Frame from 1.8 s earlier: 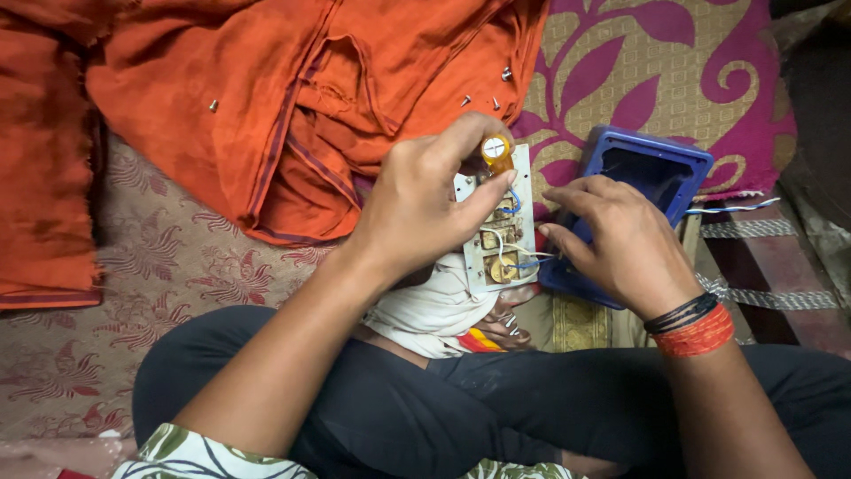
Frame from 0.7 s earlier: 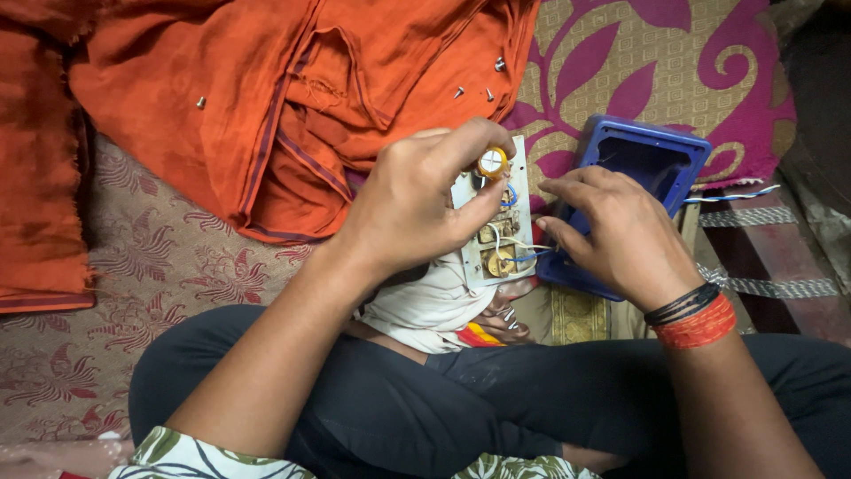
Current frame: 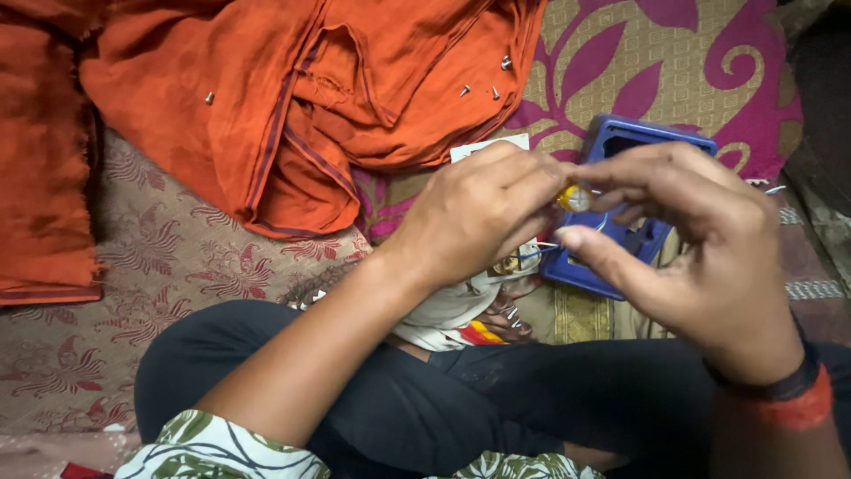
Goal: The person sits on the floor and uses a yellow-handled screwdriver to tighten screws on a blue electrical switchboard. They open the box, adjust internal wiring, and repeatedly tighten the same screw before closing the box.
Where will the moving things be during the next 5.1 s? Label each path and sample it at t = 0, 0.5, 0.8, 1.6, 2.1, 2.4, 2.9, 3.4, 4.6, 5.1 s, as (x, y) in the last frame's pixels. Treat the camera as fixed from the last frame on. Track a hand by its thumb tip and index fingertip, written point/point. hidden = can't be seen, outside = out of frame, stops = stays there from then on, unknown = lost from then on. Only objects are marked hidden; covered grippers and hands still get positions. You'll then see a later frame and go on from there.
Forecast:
yellow-handled screwdriver: (566, 200) (548, 207) (551, 211) (560, 206) (554, 199) (547, 195) (566, 201) (557, 191) (553, 180) (546, 180)
left hand: (546, 223)/(562, 180) (539, 229)/(571, 173) (545, 224)/(564, 189) (552, 217)/(551, 191) (550, 215)/(535, 189) (549, 217)/(557, 168) (552, 220)/(567, 181) (546, 212)/(574, 165) (542, 197)/(555, 161) (539, 194)/(545, 161)
right hand: (571, 232)/(587, 171) (572, 228)/(583, 202) (582, 237)/(592, 194) (576, 192)/(619, 224) (562, 214)/(612, 208) (571, 220)/(601, 193) (582, 234)/(582, 167) (589, 218)/(588, 174) (580, 198)/(583, 158) (583, 190)/(599, 153)

